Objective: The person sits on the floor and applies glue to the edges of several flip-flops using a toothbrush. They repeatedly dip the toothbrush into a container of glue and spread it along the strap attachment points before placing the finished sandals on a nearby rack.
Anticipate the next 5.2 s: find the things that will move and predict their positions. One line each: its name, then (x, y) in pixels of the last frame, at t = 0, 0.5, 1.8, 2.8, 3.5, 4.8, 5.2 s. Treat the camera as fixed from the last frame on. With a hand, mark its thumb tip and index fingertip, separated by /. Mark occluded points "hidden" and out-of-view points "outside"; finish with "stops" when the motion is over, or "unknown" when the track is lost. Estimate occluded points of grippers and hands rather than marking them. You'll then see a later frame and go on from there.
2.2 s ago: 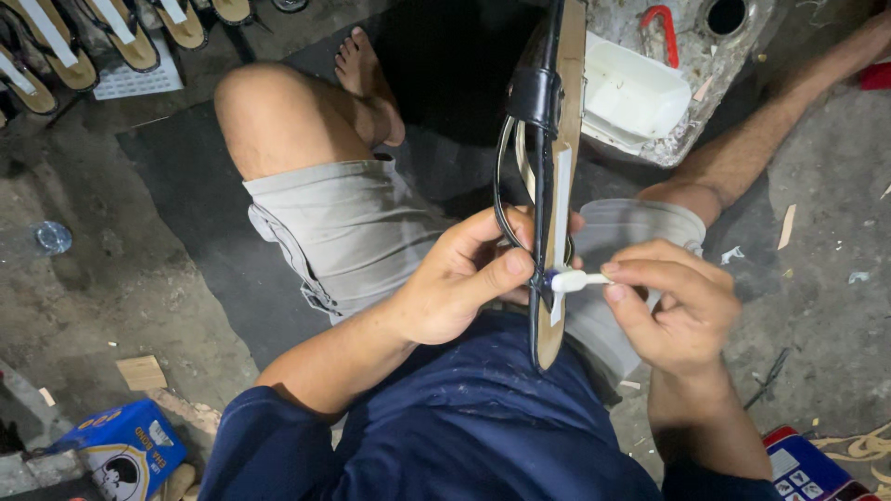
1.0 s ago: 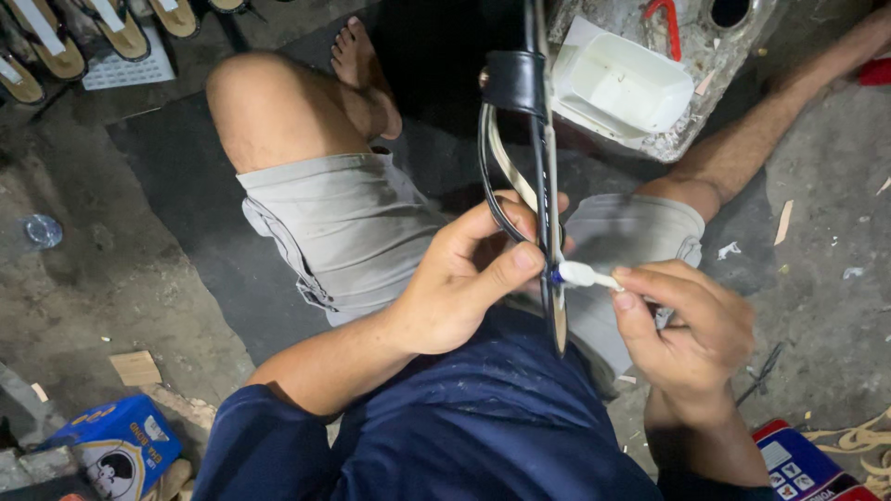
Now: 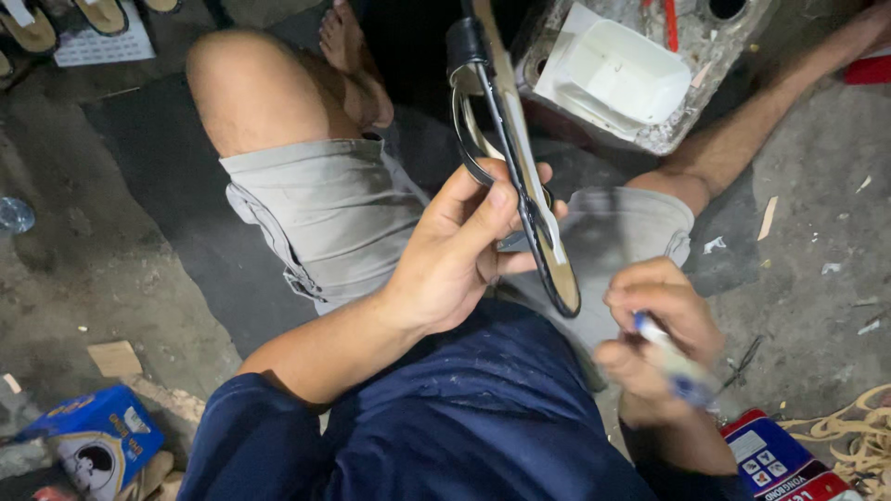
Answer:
black strappy sandal with tan underside: (512, 150) (594, 156) (534, 179) (548, 189) (534, 251) (526, 274) (527, 251)
white and blue toothbrush: (668, 355) (773, 232) (586, 250) (580, 272) (641, 160) (644, 225) (635, 197)
left hand: (499, 192)/(517, 189) (559, 214)/(561, 176) (517, 207)/(509, 228) (536, 223)/(525, 187) (512, 247)/(555, 156) (518, 256)/(574, 169) (515, 203)/(530, 212)
right hand: (589, 329)/(615, 295) (641, 206)/(679, 202) (601, 259)/(599, 240) (586, 279)/(593, 266) (642, 180)/(658, 160) (658, 222)/(671, 214) (651, 202)/(662, 195)

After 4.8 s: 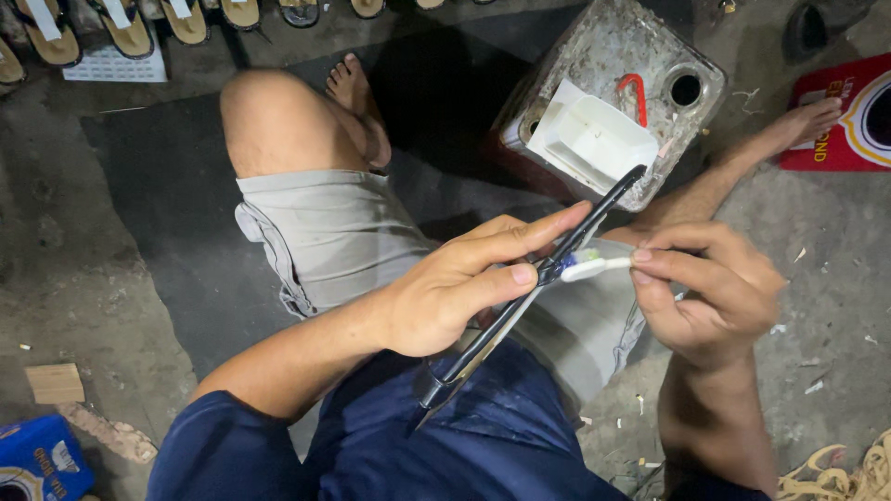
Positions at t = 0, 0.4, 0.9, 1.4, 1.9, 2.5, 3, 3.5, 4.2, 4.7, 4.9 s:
black strappy sandal with tan underside: (529, 295) (525, 281) (534, 283) (532, 277) (529, 286) (522, 266) (488, 245) (521, 243) (519, 229) stops
white and blue toothbrush: (624, 262) (616, 239) (617, 233) (603, 254) (611, 245) (607, 293) (643, 145) (574, 270) (554, 296) (560, 315) (562, 316)
left hand: (524, 277)/(570, 209) (517, 237)/(527, 247) (523, 246)/(534, 261) (515, 238)/(531, 249) (508, 232)/(529, 238) (497, 216)/(521, 222) (471, 196)/(504, 192) (503, 211)/(515, 216) (500, 215)/(506, 226) (504, 208)/(515, 220) (506, 208)/(518, 217)
right hand: (635, 260)/(646, 253) (628, 244)/(637, 239) (633, 237)/(639, 232) (615, 251)/(625, 243) (625, 243)/(632, 238) (615, 285)/(627, 272) (644, 146)/(649, 143) (583, 272)/(587, 257) (559, 296)/(566, 289) (566, 316)/(571, 304) (573, 314)/(576, 303)

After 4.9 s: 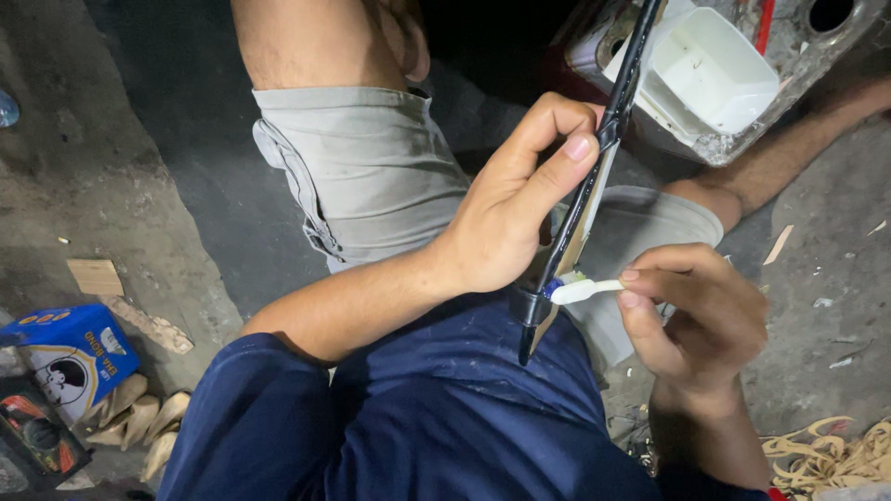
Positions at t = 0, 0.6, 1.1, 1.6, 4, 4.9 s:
black strappy sandal with tan underside: (590, 181) (581, 160) (514, 89) (439, 119) hidden hidden
white and blue toothbrush: (615, 284) (759, 245) (837, 74) outside (648, 45) (653, 116)
left hand: (584, 147)/(592, 160) (536, 82)/(575, 94) (435, 177)/(428, 21) (338, 199)/(266, 71) unknown
right hand: (627, 283)/(637, 273) (719, 262)/(689, 252) (760, 108)/(701, 147) (591, 61)/(663, 60) (571, 58)/(594, 58) (512, 206)/(547, 85)

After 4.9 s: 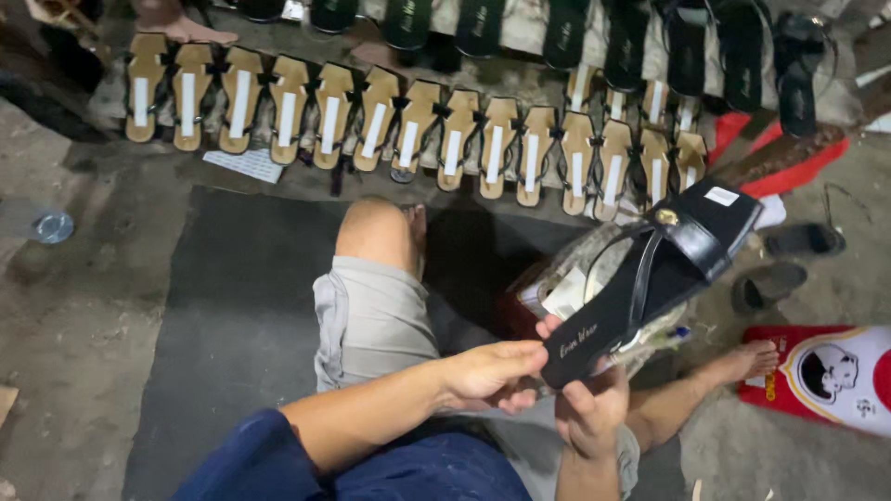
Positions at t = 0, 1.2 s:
white and blue toothbrush: (643, 349) (620, 395)
black strappy sandal with tan underside: (647, 285) (530, 319)
left hand: (541, 352)/(559, 368) (532, 310)/(526, 267)
right hand: (568, 385)/(581, 324) (597, 413)/(614, 402)

